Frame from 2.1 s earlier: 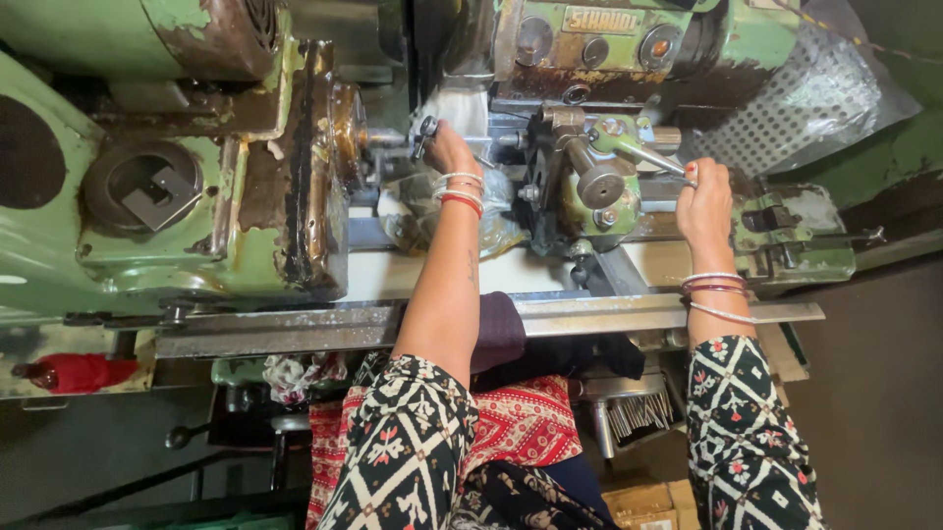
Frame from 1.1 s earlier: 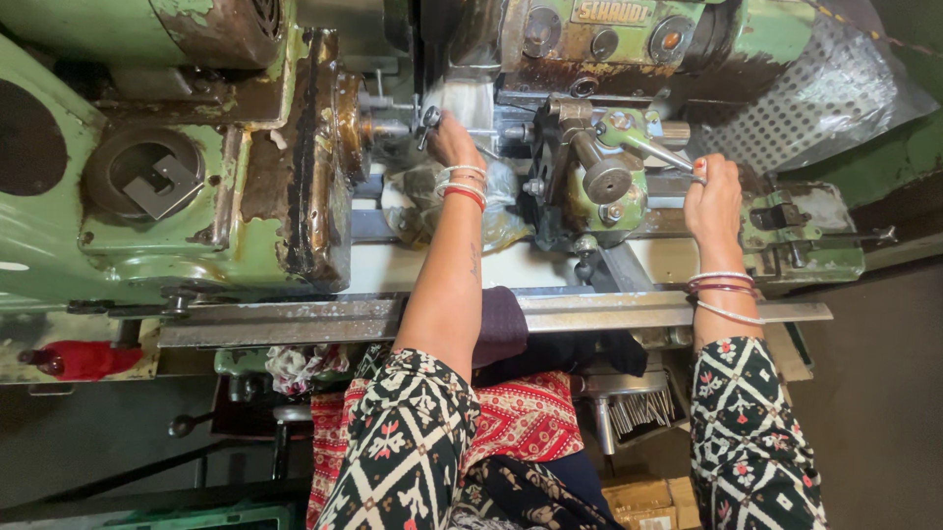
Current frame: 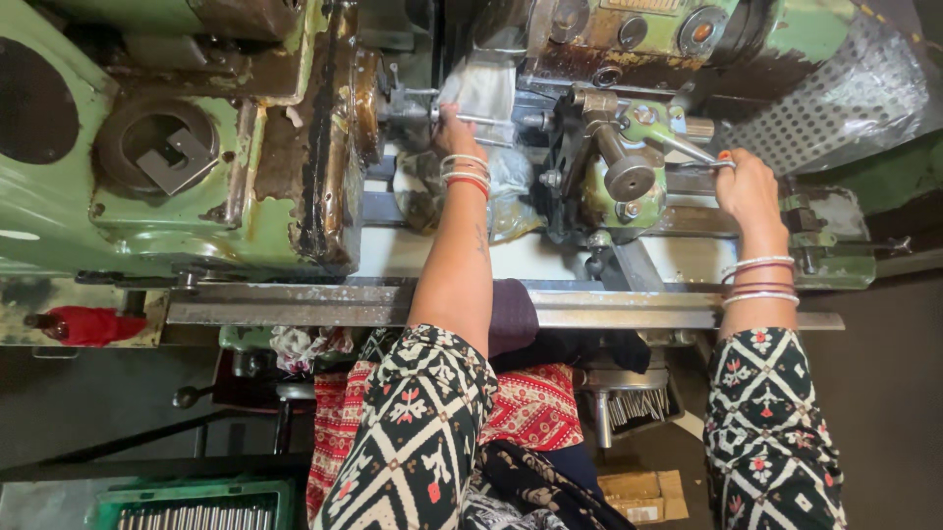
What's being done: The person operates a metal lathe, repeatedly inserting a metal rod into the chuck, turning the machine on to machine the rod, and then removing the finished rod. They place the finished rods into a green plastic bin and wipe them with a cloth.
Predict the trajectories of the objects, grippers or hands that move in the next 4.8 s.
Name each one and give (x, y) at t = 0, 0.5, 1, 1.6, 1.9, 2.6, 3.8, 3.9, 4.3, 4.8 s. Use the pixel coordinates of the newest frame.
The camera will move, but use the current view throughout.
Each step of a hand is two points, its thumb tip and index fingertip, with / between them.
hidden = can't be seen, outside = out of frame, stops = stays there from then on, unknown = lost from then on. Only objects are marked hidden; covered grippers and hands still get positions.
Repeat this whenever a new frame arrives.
tailstock lever with black knob: (681, 146) (668, 168) (691, 182) stops
steel rod: (492, 141) (480, 157) (390, 283) (253, 471) outside hidden hidden hidden outside hidden
steel rod: (480, 119) (469, 131) (458, 133) stops
steel lathe dog clamp: hidden hidden hidden (102, 455) (192, 522) outside (222, 457) (218, 463) (204, 471) hidden
steel lathe dog clamp: (435, 112) (422, 130) (423, 145) stops
left hand: (441, 84)/(445, 85) (422, 96)/(436, 97) (519, 161)/(490, 153) (87, 471)/(93, 465) outside outside outside outside outside outside
right hand: (723, 156)/(718, 154) (706, 186)/(703, 166) (811, 371)/(793, 334) (583, 421)/(577, 391) (295, 510)/(300, 503) outside (191, 488)/(197, 491) (191, 493)/(196, 496) (179, 503)/(183, 505) (198, 524)/(200, 518)

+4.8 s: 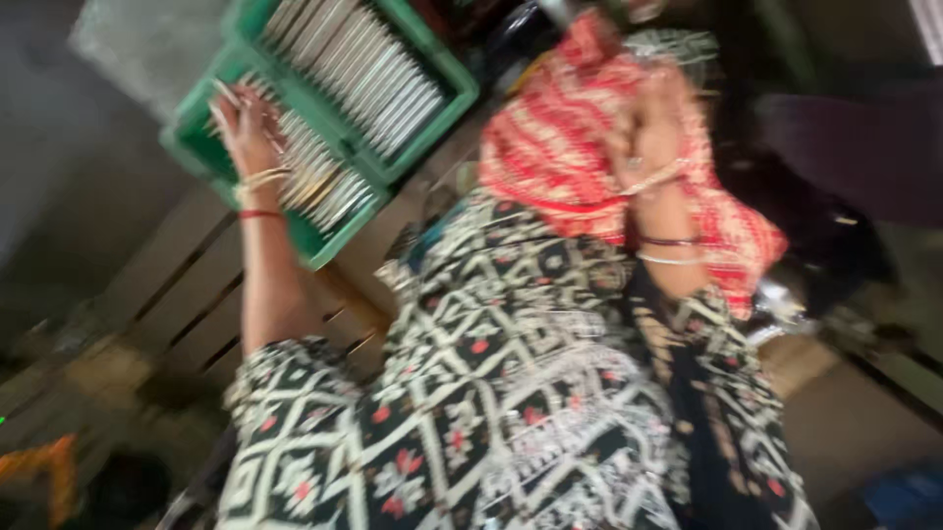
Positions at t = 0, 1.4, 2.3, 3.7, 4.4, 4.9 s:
steel rod: (236, 100) hidden (528, 30) outside outside outside
steel lathe dog clamp: hidden (608, 156) outside outside outside outside
left hand: (251, 97)/(250, 98) (660, 172)/(638, 164) outside outside outside outside
right hand: (653, 81)/(657, 76) (632, 147)/(619, 197) (715, 182)/(693, 197) outside outside outside

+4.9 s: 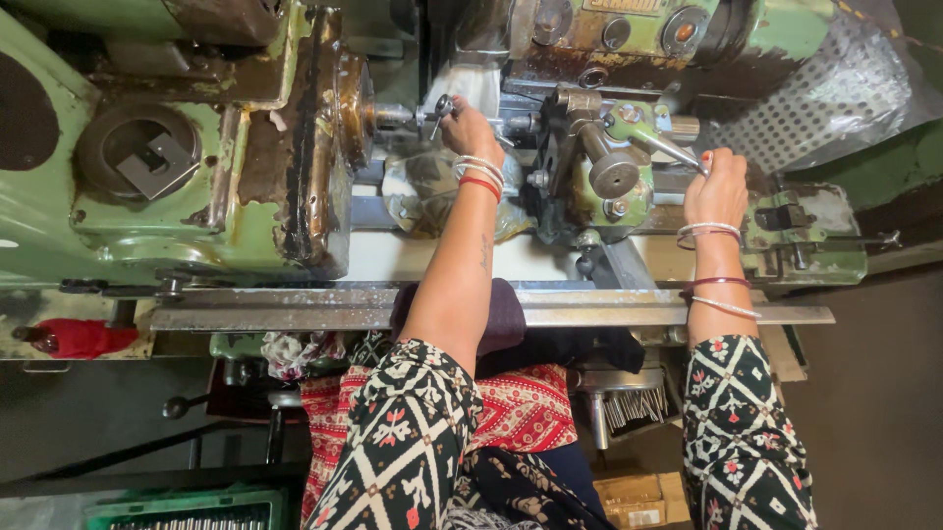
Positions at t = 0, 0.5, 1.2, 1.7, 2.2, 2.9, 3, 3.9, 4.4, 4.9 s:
steel rod: (498, 121) (498, 121) (476, 131) (462, 138) (492, 150) (534, 301) (545, 342) hidden hidden outside
steel rod: (501, 140) (497, 137) (464, 112) (455, 122) (479, 129) (528, 203) (528, 203) hidden hidden hidden
steel lathe dog clamp: (442, 107) (442, 107) (423, 104) (419, 119) (413, 127) (429, 153) hidden hidden hidden hidden
steel lathe dog clamp: (420, 116) (420, 116) hidden hidden hidden hidden hidden outside outside (259, 478)
left hand: (446, 83)/(453, 90) (445, 79)/(450, 89) (421, 66)/(429, 76) (414, 83)/(429, 93) (409, 85)/(424, 90) (527, 164)/(480, 133) (468, 202)/(423, 168) outside outside/(219, 524) outside
right hand: (706, 153)/(708, 150) (706, 154)/(707, 149) (692, 177)/(698, 171) (702, 150)/(698, 161) (700, 182)/(691, 155) (701, 338)/(698, 324) (717, 356)/(714, 335) (265, 507)/(271, 510) (288, 496)/(288, 504) (307, 452)/(311, 453)

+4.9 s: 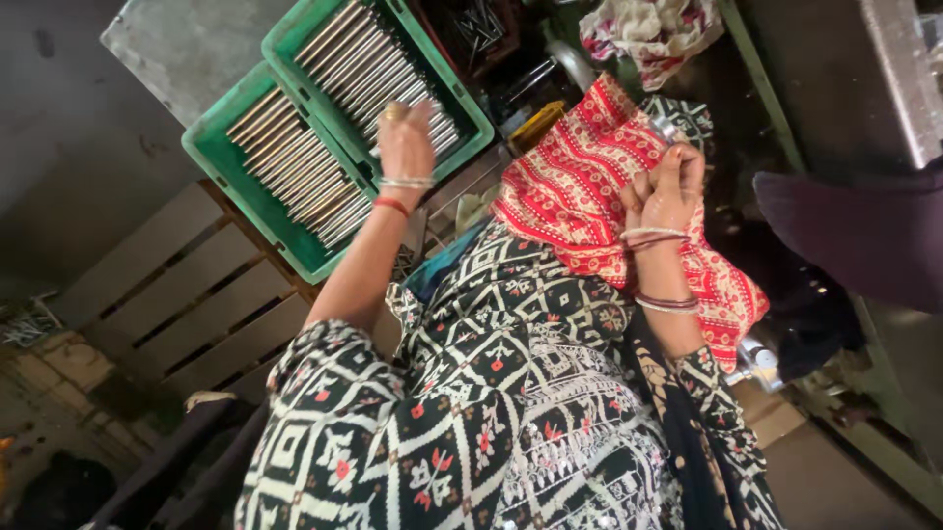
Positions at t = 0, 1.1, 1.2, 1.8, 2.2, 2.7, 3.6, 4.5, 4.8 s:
steel rod: (386, 144) (333, 213) hidden hidden hidden hidden hidden hidden hidden
steel rod: hidden hidden (340, 215) (606, 174) (601, 216) (618, 204) (656, 178) outside outside
steel lathe dog clamp: (665, 131) (656, 138) (654, 143) (656, 150) (656, 159) (663, 236) (650, 99) (942, 201) outside
left hand: (428, 113)/(435, 104) (373, 223)/(377, 212) (378, 227)/(377, 220) (608, 180)/(629, 142) (646, 186)/(658, 155) (680, 265)/(712, 234) (700, 92)/(670, 133) outside outside
right hand: (678, 151)/(673, 155) (671, 159)/(664, 169) (670, 164)/(663, 172) (666, 167)/(652, 191) (679, 187)/(668, 186) (678, 217)/(658, 246) (728, 279)/(706, 291) (885, 392)/(868, 388) outside

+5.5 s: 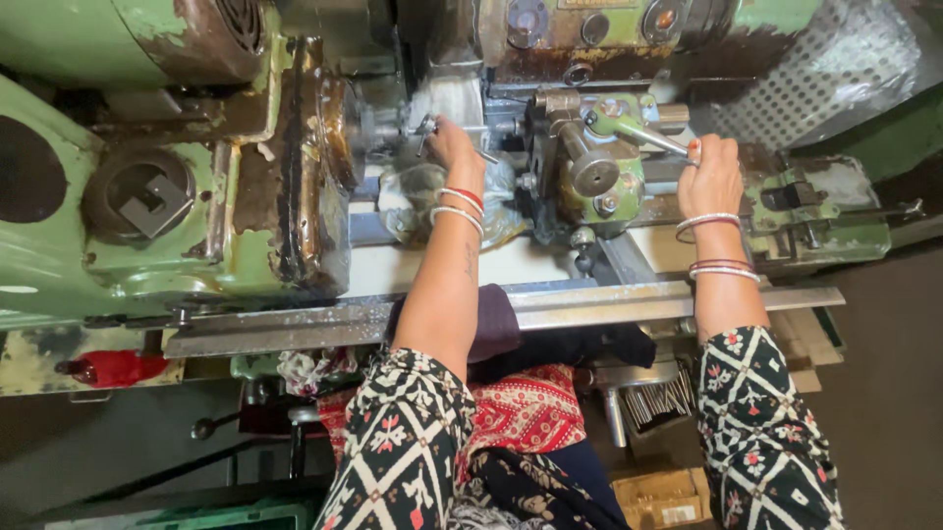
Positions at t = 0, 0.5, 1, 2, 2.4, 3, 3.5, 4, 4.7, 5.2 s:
tailstock lever with black knob: (651, 140) (655, 138) (656, 137) (657, 140) (660, 140) (655, 146) (668, 139) stops
steel rod: (477, 128) (477, 128) (477, 128) (477, 128) (477, 128) (475, 148) (474, 164) (473, 169) (466, 168) (465, 164)
steel rod: (485, 156) (486, 144) (486, 144) (484, 143) (484, 144) (466, 126) (467, 132) (473, 146) (468, 144) (466, 139)
steel lathe dog clamp: (429, 127) (420, 124) (420, 123) (419, 125) (422, 123) (412, 118) (410, 124) (420, 136) (415, 140) (412, 138)
left hand: (427, 96)/(437, 114) (418, 95)/(433, 110) (417, 96)/(429, 114) (415, 98)/(427, 115) (425, 89)/(433, 102) (410, 78)/(414, 92) (404, 96)/(421, 99) (416, 100)/(437, 114) (411, 105)/(430, 118) (400, 106)/(426, 108)
right hand: (694, 137)/(697, 136) (693, 144)/(694, 140) (694, 143)/(696, 140) (695, 151)/(695, 139) (694, 137)/(700, 143) (690, 166)/(697, 164) (703, 151)/(702, 139) stops

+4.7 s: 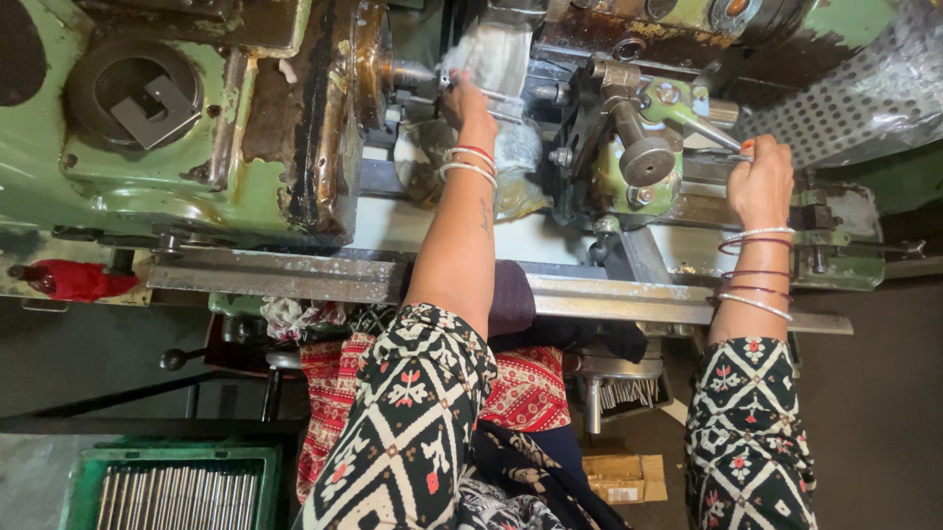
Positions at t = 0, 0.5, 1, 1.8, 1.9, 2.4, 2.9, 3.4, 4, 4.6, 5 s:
steel rod: (504, 118) (503, 112) (496, 114) (422, 162) (370, 232) (171, 501) (142, 514) (201, 486) (185, 498) (219, 488) (214, 484)
steel lathe dog clamp: hidden hidden hidden hidden (297, 232) (133, 456) (89, 472) (137, 442) (101, 462) (153, 444) (153, 435)
steel lathe dog clamp: (445, 78) (442, 76) (438, 80) (446, 99) (446, 99) hidden hidden hidden hidden hidden hidden
flat steel snap gauge: (152, 110) (152, 110) (152, 110) (152, 110) (152, 110) (152, 110) (217, 155) (252, 424) (322, 359) (301, 463) (292, 434)
small hex key: hidden hidden hidden hidden hidden hidden hidden (251, 478) (327, 429) (307, 520) (299, 498)
left hand: (448, 36)/(465, 56) (436, 36)/(463, 45) (439, 38)/(457, 39) (425, 181)/(412, 183) (307, 262)/(274, 273) (131, 465)/(124, 477) (78, 494)/(112, 473) (125, 457)/(167, 432) (103, 473)/(142, 458) (141, 470)/(188, 452) (136, 460)/(175, 449)
right hand: (746, 139)/(747, 132) (742, 147)/(746, 137) (755, 168)/(754, 150) (825, 364)/(820, 350) (852, 393)/(847, 377) (268, 276)/(260, 236) (135, 219)/(122, 208) (211, 470)/(175, 474) (276, 413)/(261, 409) (270, 495)/(241, 500) (260, 470)/(231, 474)

